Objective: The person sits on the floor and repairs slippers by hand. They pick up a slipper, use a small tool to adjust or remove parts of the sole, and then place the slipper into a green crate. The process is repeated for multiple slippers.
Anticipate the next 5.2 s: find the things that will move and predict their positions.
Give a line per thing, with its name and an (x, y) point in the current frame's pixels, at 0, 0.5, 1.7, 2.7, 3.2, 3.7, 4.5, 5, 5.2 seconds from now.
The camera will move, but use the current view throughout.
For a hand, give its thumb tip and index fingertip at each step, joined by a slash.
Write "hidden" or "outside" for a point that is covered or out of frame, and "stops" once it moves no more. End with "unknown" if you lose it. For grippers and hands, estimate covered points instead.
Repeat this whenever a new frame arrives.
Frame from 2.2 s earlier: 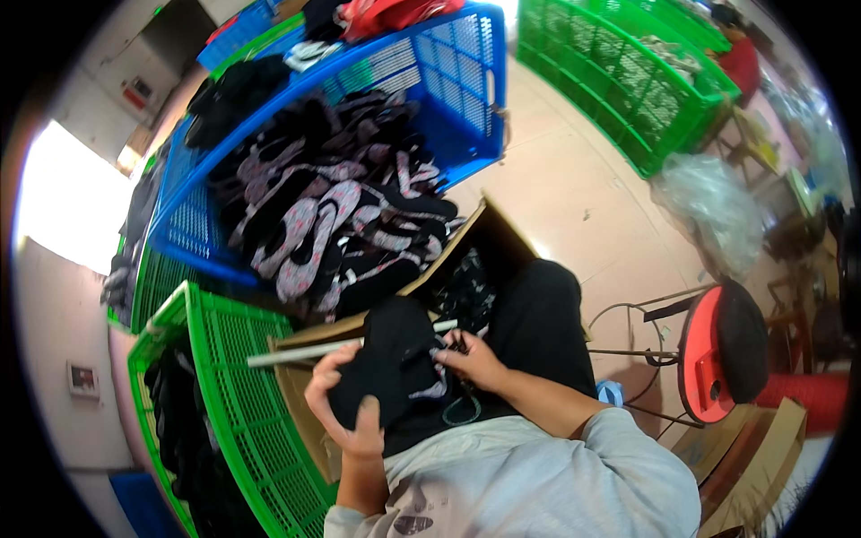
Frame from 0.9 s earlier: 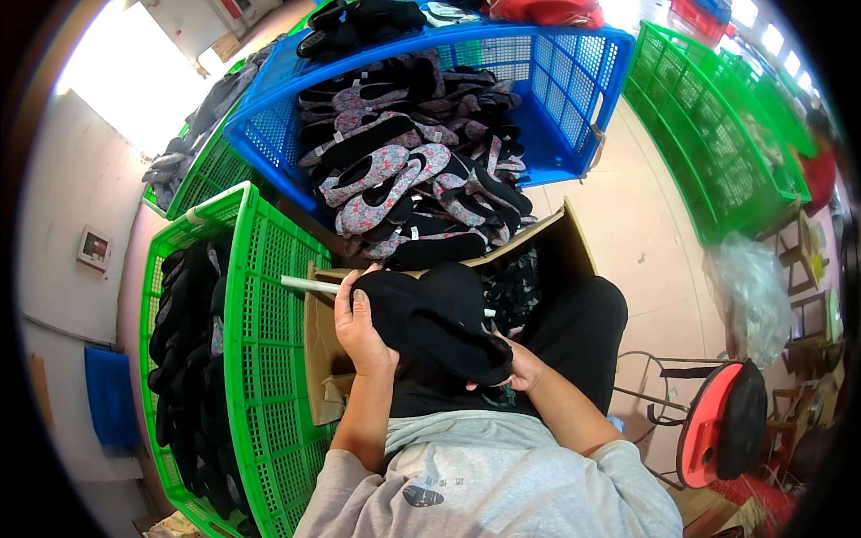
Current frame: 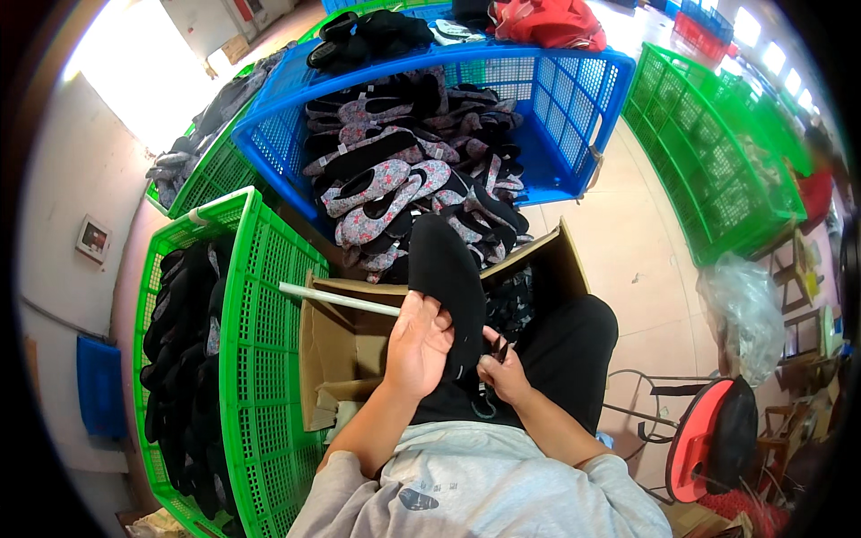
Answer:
black slipper: (447, 289) (445, 358) (435, 361) (465, 352) (471, 351) (468, 353) (465, 355) (472, 364) (477, 370)
small thread snips: (499, 351) (529, 334) (518, 337) (555, 326) (559, 320) (555, 319) (550, 320) (564, 327) (569, 327)
left hand: (423, 310)/(427, 288) (471, 381)/(456, 380) (484, 354)/(488, 357) (400, 374)/(393, 335) (409, 357)/(417, 347) (410, 355)/(421, 358) (389, 347)/(416, 362) (409, 358)/(429, 361) (421, 369)/(440, 370)
right hand: (482, 356)/(479, 329) (513, 333)/(500, 330) (504, 336)/(497, 333) (545, 318)/(532, 315) (552, 312)/(533, 311) (545, 309)/(526, 310) (543, 308)/(521, 312) (560, 318)/(539, 322) (565, 320)/(545, 325)

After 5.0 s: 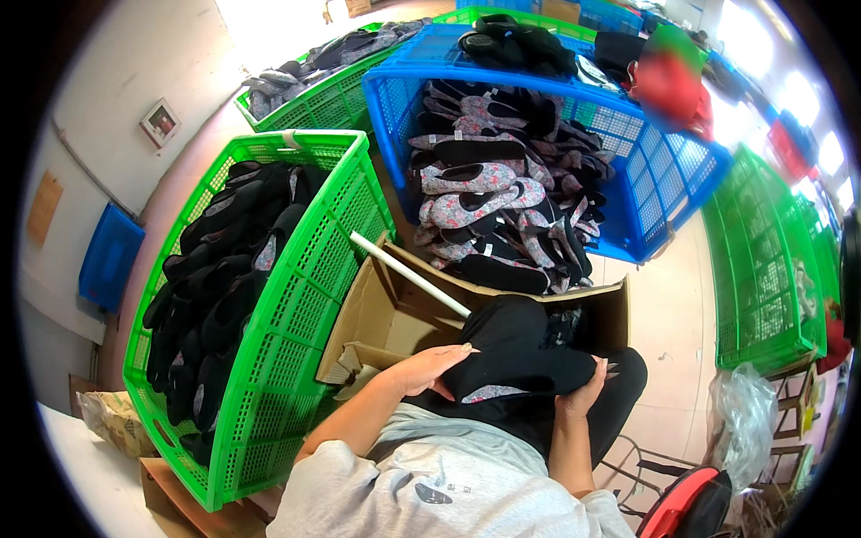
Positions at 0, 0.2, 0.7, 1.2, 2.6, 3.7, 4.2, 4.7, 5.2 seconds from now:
black slipper: (518, 373) (520, 380) (491, 326) hidden hidden hidden hidden hidden hidden
floral slipper with black sole: (503, 274) (503, 274) (503, 274) (503, 274) (503, 274) (502, 274) (497, 272) (503, 311) (483, 369)
small thread snips: (607, 369) (610, 371) (579, 363) (576, 362) (555, 361) (556, 363) (555, 362) (557, 361) (545, 361)
left hand: (466, 346)/(479, 356) (472, 361)/(485, 368) (435, 308)/(449, 323) (281, 264)/(288, 257) (507, 289)/(511, 282) (494, 287)/(503, 261) (486, 285)/(494, 272) (483, 327)/(487, 316) (484, 394)/(487, 380)
right hand: (605, 359)/(587, 357) (608, 363)/(590, 361) (588, 350)/(572, 349) (578, 350)/(567, 350) (543, 354)/(535, 355) (546, 355)/(537, 355) (543, 356)/(535, 355) (547, 352)/(543, 341) (531, 363)/(528, 347)

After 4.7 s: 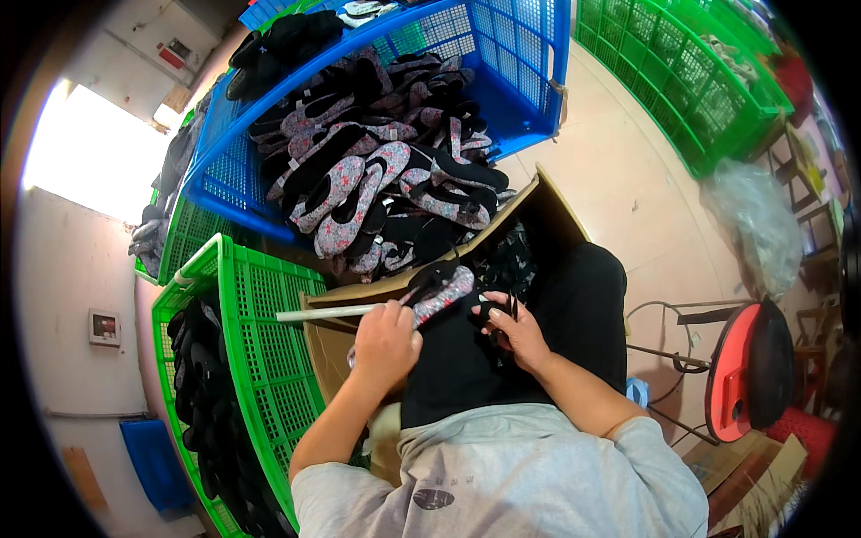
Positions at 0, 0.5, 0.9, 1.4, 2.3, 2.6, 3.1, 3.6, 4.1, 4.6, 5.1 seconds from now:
floral slipper with black sole: (417, 309) (441, 369) (440, 380) (441, 380) (436, 378) (437, 378) (444, 378) (434, 381) (434, 384) (441, 382) (447, 377)
small thread snips: (511, 309) (501, 315) (501, 316) (498, 317) (502, 316) (506, 312) (509, 297) (518, 308) (517, 318) (494, 355) (497, 314)
left hand: (413, 332)/(407, 324) (457, 391)/(449, 379) (476, 353)/(469, 333) (475, 353)/(474, 343) (475, 355)/(470, 362) (474, 356)/(471, 361) (464, 350)/(464, 352) (465, 317)/(477, 310) (471, 323)/(476, 323) (471, 301)/(471, 301) (472, 304)/(469, 306)
right hand: (493, 310)/(486, 298) (487, 328)/(476, 312) (488, 329)/(475, 312) (486, 331)/(474, 316) (484, 327)/(475, 315) (480, 325)/(475, 320) (488, 301)/(484, 300) (501, 310)/(491, 320) (495, 324)/(488, 332) (479, 368)/(485, 373) (510, 303)/(493, 303)

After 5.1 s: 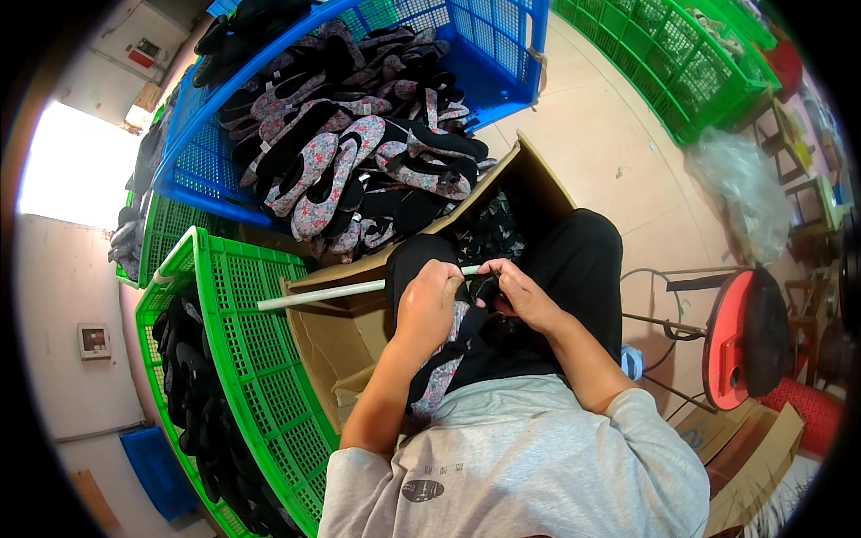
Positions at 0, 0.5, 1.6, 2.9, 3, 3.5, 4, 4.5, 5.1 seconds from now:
small thread snips: (484, 285) (481, 313) (476, 305) (477, 297) (478, 297) (518, 266) (475, 310) (499, 291) (516, 277)
left hand: (458, 277)/(455, 278) (470, 287)/(467, 288) (455, 273)/(451, 273) (448, 325)/(452, 305) (449, 325)/(453, 305) (456, 323)/(456, 307) (454, 320)/(454, 306) (456, 318)/(458, 307) (464, 307)/(449, 308)
right hand: (498, 273)/(480, 275) (486, 319)/(471, 310) (480, 315)/(464, 307) (461, 317)/(459, 303) (462, 317)/(459, 303) (496, 273)/(494, 272) (460, 330)/(463, 319) (475, 306)/(476, 308) (498, 284)/(492, 286)

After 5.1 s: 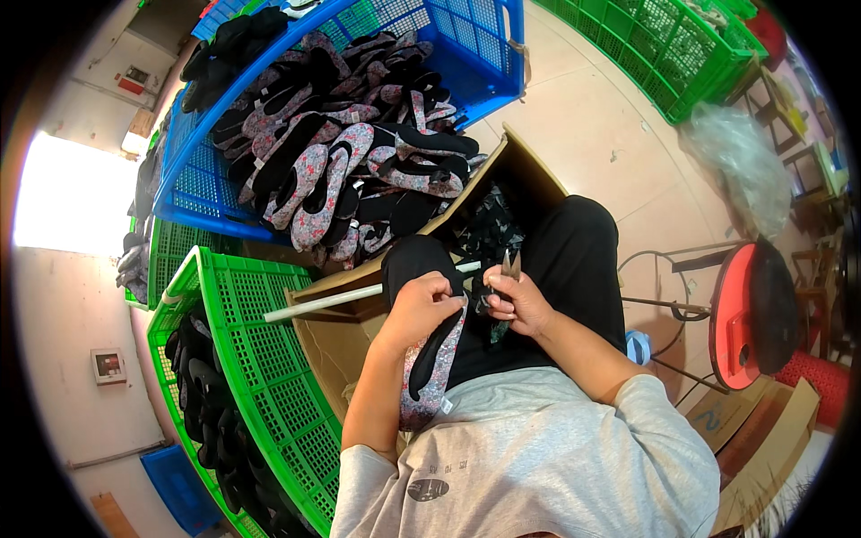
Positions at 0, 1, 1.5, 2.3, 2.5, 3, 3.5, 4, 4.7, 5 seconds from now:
small thread snips: (510, 269) (488, 288) (499, 276) (537, 250) (510, 278) (482, 310) (473, 304) stops
left hand: (461, 303)/(446, 305) (459, 296)/(451, 300) (458, 291)/(451, 301) (463, 295)/(444, 301) (463, 290)/(445, 299) (460, 282)/(450, 287) (468, 280)/(458, 289) (474, 280)/(467, 290) stops
right hand: (493, 277)/(487, 280) (468, 305)/(470, 306) (482, 288)/(482, 292) (525, 243)/(515, 245) (523, 257)/(497, 275) (488, 311)/(480, 311) (479, 305)/(471, 307) stops

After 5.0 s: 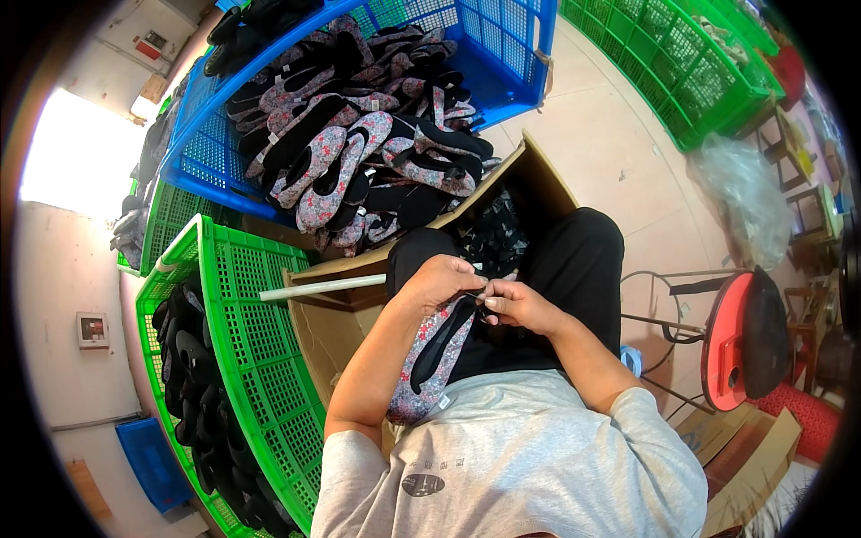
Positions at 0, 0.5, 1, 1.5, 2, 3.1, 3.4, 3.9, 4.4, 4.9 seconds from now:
floral slipper with black sole: (429, 354) (430, 353) (430, 350) (431, 356) (437, 345) stops
small thread snips: (480, 297) (484, 290) (498, 277) (489, 284) (485, 297) (501, 265) (486, 285) (478, 297) stops
left hand: (483, 280)/(477, 287) (487, 263)/(476, 276) (459, 249)/(461, 240) (463, 317)/(477, 306) (450, 294)/(453, 287) (455, 293)/(451, 282) (454, 298)/(449, 293) (457, 298)/(455, 300) (459, 300)/(458, 301) (458, 306)/(462, 304)
right hand: (486, 300)/(479, 304) (493, 292)/(486, 296) (507, 281)/(494, 283) (499, 285)/(487, 288) (490, 304)/(480, 295) (505, 273)/(494, 271) (498, 290)/(486, 288) (486, 302)/(482, 298) stops

